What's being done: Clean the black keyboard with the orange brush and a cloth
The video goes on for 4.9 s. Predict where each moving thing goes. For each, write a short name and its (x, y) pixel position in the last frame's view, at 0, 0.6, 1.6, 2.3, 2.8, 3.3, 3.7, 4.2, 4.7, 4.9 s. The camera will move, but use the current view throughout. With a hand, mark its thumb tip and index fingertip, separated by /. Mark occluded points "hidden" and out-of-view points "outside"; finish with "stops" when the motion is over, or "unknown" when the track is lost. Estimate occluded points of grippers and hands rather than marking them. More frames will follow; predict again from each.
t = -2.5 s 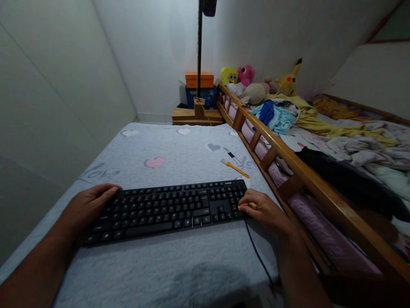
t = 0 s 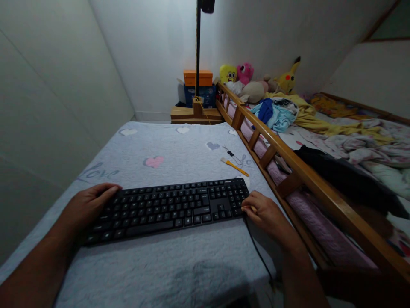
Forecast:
small orange cleaning tool: (247, 208) (247, 210) (253, 207) (257, 209) (260, 207) (235, 188) (233, 187) (236, 197) (238, 201) (239, 203)
right hand: (244, 208)/(242, 211) (244, 210)/(241, 214) (251, 207)/(247, 210) (255, 208)/(251, 212) (257, 206)/(254, 210) (233, 188)/(230, 190) (230, 187)/(227, 189) (234, 198)/(231, 200) (236, 202)/(232, 205) (236, 203)/(232, 206)

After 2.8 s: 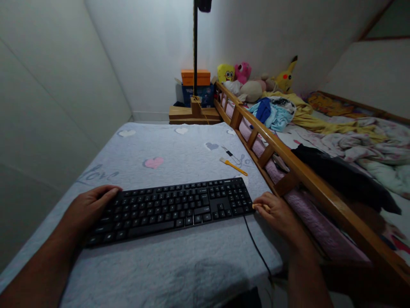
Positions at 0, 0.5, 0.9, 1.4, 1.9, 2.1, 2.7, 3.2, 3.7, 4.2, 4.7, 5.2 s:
small orange cleaning tool: (259, 206) (234, 188) (232, 187) (235, 197) (237, 201) (238, 202) (240, 203) (225, 183) (226, 189) (226, 185) (228, 192) (223, 176)
right hand: (255, 205)/(252, 209) (232, 188)/(229, 190) (229, 187)/(226, 189) (233, 197)/(230, 200) (235, 202)/(231, 204) (235, 202)/(232, 206) (236, 203)/(234, 208) (223, 183)/(220, 187) (223, 188)/(221, 192) (223, 184)/(220, 187) (226, 192)/(223, 197) (221, 178)/(219, 181)

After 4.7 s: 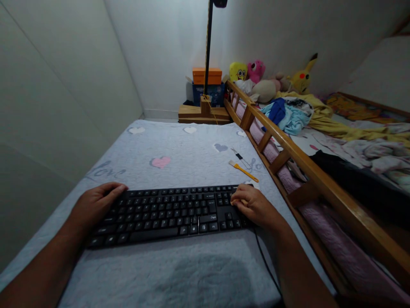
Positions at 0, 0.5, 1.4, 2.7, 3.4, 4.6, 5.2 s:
small orange cleaning tool: (238, 201) (232, 183) (234, 189) (227, 188) (222, 188) (223, 187) (230, 188)
right hand: (235, 200)/(232, 206) (230, 184)/(228, 187) (230, 188)/(228, 191) (224, 187)/(222, 191) (219, 188)/(216, 191) (221, 186)/(219, 189) (227, 187)/(224, 190)

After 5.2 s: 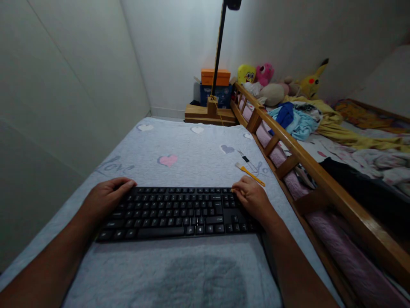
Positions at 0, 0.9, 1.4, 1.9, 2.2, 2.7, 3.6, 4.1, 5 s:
small orange cleaning tool: (237, 190) (228, 190) (236, 190) (241, 190) (244, 190) (228, 190) (240, 190) (243, 190) (242, 196)
right hand: (234, 189)/(231, 192) (226, 190)/(223, 192) (233, 190)/(230, 192) (238, 190)/(234, 193) (241, 190)/(238, 193) (225, 190)/(223, 192) (238, 189)/(235, 192) (240, 188)/(237, 192) (240, 195)/(236, 199)

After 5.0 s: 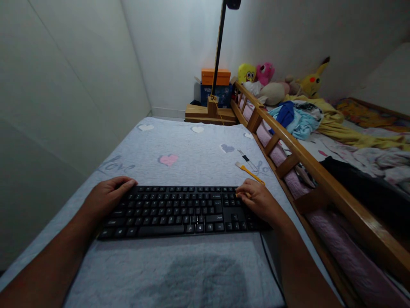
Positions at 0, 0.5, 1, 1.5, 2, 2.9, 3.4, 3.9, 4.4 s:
small orange cleaning tool: (242, 194) (244, 197) (243, 197) (244, 203) (243, 198) (243, 198) (240, 198) (237, 197) (236, 197)
right hand: (240, 194)/(236, 198) (242, 198)/(238, 202) (241, 197)/(238, 201) (242, 204)/(239, 209) (240, 197)/(237, 201) (240, 199)/(238, 203) (237, 198)/(235, 202) (234, 196)/(231, 200) (234, 197)/(231, 201)

